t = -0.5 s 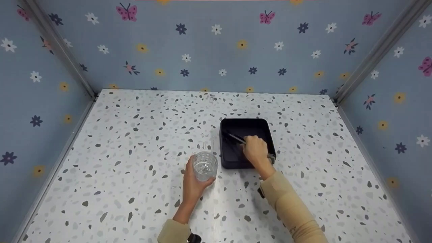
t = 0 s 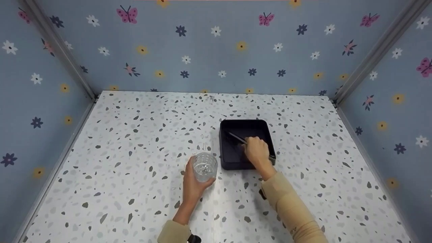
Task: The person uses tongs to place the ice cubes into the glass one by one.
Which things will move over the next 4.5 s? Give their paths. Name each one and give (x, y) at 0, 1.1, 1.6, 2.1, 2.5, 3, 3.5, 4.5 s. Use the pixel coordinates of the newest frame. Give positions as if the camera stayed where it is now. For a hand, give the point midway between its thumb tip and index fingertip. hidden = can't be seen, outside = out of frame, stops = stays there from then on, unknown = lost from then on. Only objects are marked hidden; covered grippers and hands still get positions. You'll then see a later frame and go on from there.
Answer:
metal tongs: (244, 142) (248, 141) (243, 146) (238, 154) (234, 160) (234, 163) (241, 164) (270, 154)
clear ice cube: hidden (229, 131) (219, 134) (212, 143) (207, 148) hidden hidden hidden
right hand: (240, 140) (243, 140) (237, 144) (232, 151) (229, 156) (229, 160) (234, 158) (266, 150)

